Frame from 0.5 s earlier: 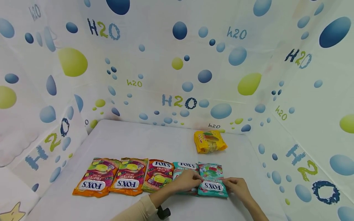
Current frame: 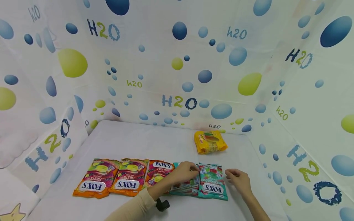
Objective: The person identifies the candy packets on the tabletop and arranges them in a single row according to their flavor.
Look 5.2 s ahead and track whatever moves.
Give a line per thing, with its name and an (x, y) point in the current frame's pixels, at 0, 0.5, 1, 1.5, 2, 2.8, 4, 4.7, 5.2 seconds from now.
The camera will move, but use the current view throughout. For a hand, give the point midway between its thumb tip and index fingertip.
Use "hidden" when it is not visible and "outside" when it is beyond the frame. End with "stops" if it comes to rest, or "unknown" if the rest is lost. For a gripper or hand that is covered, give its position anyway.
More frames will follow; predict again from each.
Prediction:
yellow candy packet: (210, 142) (210, 142) (210, 142) (210, 142) (210, 142) (211, 142) (213, 143) (218, 143) (222, 144)
left hand: (195, 173) (194, 158) (193, 146) (193, 137) (193, 136) (195, 135) (196, 137) (202, 140) (203, 144)
right hand: (222, 171) (220, 159) (220, 152) (218, 149) (216, 149) (214, 147) (218, 144) (225, 143) (229, 143)

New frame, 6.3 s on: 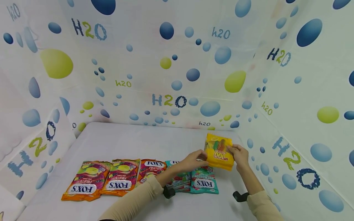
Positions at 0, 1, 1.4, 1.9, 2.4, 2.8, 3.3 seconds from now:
yellow candy packet: (219, 152) (227, 165) (229, 169) (229, 171) stops
left hand: (204, 160) (216, 179) (218, 184) (218, 186) (218, 189) stops
right hand: (225, 146) (232, 156) (233, 160) stops

